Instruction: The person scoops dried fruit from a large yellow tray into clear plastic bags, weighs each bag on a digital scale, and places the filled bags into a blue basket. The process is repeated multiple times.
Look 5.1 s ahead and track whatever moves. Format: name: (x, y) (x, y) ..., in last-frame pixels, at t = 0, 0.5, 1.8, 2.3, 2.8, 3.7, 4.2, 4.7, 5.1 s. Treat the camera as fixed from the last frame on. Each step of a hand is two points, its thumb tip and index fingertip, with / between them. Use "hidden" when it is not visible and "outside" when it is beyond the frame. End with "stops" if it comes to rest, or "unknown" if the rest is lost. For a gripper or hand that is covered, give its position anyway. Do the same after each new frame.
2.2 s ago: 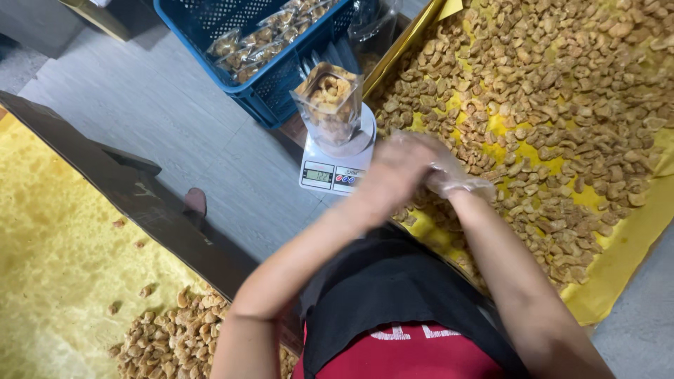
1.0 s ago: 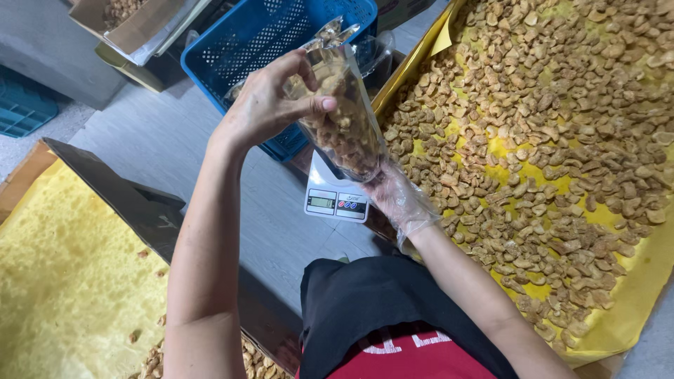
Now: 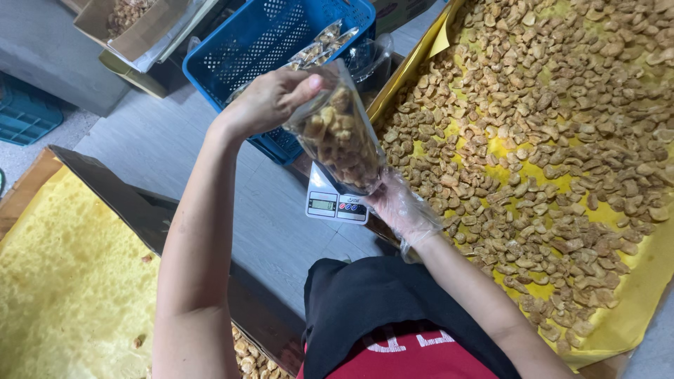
clear plastic pouch: (337, 132) (355, 202) (354, 228) (363, 229) (349, 205) (314, 147) (274, 111) stops
left hand: (321, 90)/(320, 85) (343, 165)/(334, 162) (359, 169)/(358, 168) (328, 197)/(318, 197) (329, 179)/(341, 173) (312, 160)/(319, 151) (315, 167)/(327, 178) (358, 203)/(357, 202) (335, 184)/(335, 184)
right hand: (381, 170)/(363, 160) (395, 162)/(368, 154) (367, 178)/(360, 173) (377, 179)/(371, 178) (367, 165)/(359, 161) (392, 196)/(394, 195) (379, 179)/(381, 179) (381, 179)/(377, 177) (387, 183)/(382, 182)

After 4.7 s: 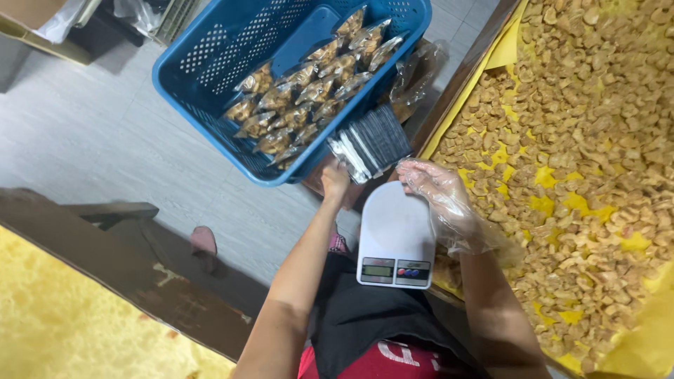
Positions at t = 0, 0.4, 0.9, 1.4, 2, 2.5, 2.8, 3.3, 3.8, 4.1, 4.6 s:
clear plastic pouch: hidden (326, 151) (332, 302) outside outside outside outside outside outside outside outside
left hand: (344, 161)/(342, 158) (328, 156)/(326, 152) (339, 317)/(337, 318) outside outside outside outside outside outside outside outside
right hand: (412, 175)/(402, 165) (421, 181)/(409, 173) (336, 350)/(340, 337) outside outside outside outside outside outside outside outside

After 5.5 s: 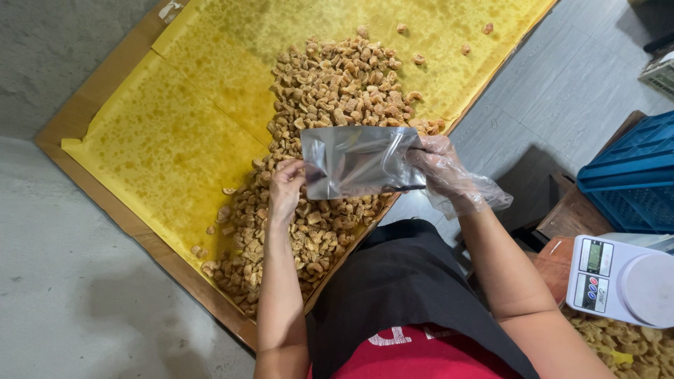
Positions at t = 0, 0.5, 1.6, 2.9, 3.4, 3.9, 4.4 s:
clear plastic pouch: (361, 162) (368, 157) (351, 77) (392, 65) (400, 61) (396, 53) (321, 81)
left hand: (304, 174)/(309, 164) (298, 160)/(306, 160) (334, 84)/(335, 63) (400, 70)/(370, 48) (410, 69)/(379, 47) (394, 62)/(376, 32) (319, 103)/(302, 85)
right hand: (408, 156)/(401, 151) (431, 151)/(420, 146) (423, 104)/(437, 122) outside outside outside (289, 53)/(288, 47)

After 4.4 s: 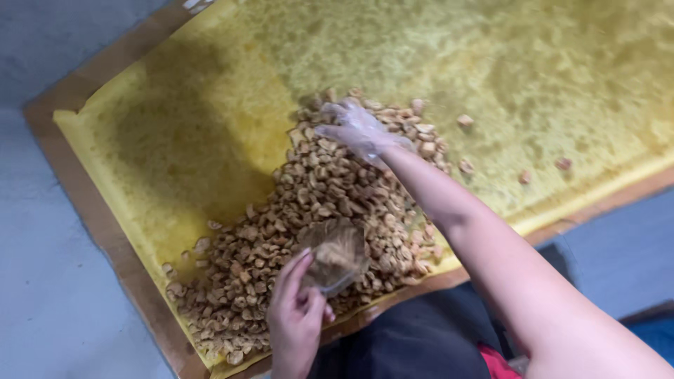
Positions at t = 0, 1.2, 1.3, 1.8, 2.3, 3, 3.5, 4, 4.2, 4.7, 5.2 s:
clear plastic pouch: (333, 255) (305, 141) (301, 136) (284, 117) (270, 116) (335, 147) (379, 167) (368, 220) (374, 231) (419, 230) (408, 228)
handful of dried fruit: hidden hidden hidden hidden hidden hidden hidden hidden (448, 208) (463, 224) (423, 239)
left hand: (319, 291)/(308, 252) (298, 160)/(293, 121) (293, 155)/(284, 115) (271, 139)/(258, 98) (264, 138)/(250, 98) (319, 164)/(315, 122) (362, 182)/(357, 141) (356, 240)/(352, 197) (364, 252)/(360, 207) (425, 248)/(406, 203) (412, 249)/(392, 203)
right hand: (322, 131)/(326, 112) (376, 118)/(393, 103) (363, 141)/(379, 131) (333, 108)/(339, 94) (310, 175)/(317, 189) (367, 221)/(372, 213) (447, 148)/(457, 152) (446, 189)/(433, 188) (464, 183)/(447, 180) (517, 199)/(466, 186) (451, 226)/(463, 197)

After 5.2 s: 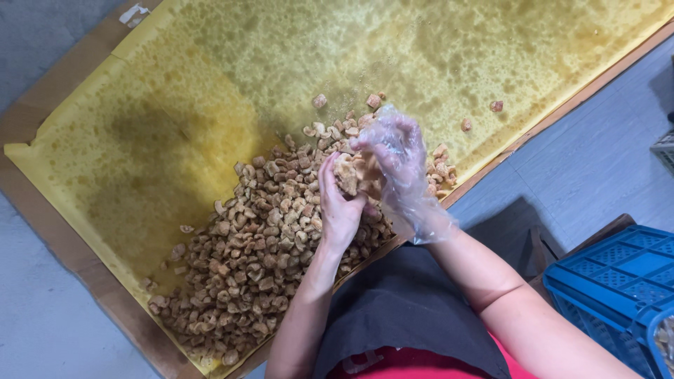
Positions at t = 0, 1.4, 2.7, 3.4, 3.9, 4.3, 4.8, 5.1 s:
clear plastic pouch: (355, 177) (315, 176) (328, 165) (328, 163) (334, 170) (330, 160) (329, 166) (337, 163)
left hand: (362, 196)/(336, 156) (304, 197)/(299, 166) (315, 185)/(307, 151) (315, 184)/(307, 152) (318, 193)/(314, 150) (317, 181)/(318, 145) (319, 181)/(320, 149) (319, 181)/(323, 145)
right hand: (375, 150)/(386, 125) (368, 125)/(368, 119) (475, 119)/(471, 126) (420, 100)/(423, 95) (369, 150)/(373, 137) (378, 136)/(379, 138) (378, 128)/(374, 118) (471, 116)/(466, 108)

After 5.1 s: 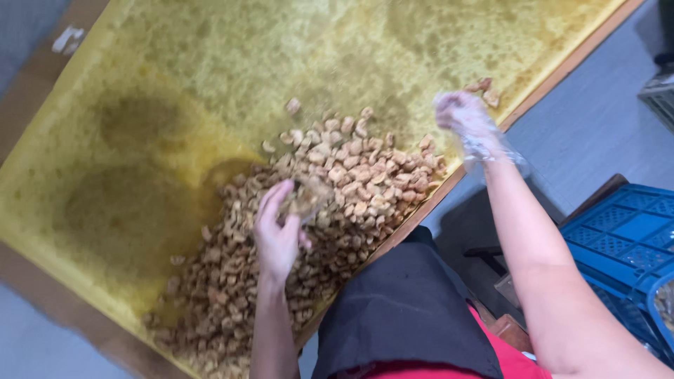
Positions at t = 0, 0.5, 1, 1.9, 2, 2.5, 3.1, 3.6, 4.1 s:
clear plastic pouch: (306, 198) (306, 205) (305, 197) (328, 238) (364, 262) outside outside outside outside
left hand: (291, 221)/(288, 182) (295, 229)/(287, 187) (293, 218)/(286, 181) (310, 263)/(323, 215) (341, 273)/(363, 233) outside outside outside outside
right hand: (441, 111)/(435, 102) (404, 142)/(409, 132) (333, 208)/(313, 195) (437, 242)/(437, 229) (466, 261)/(467, 248) outside outside outside outside

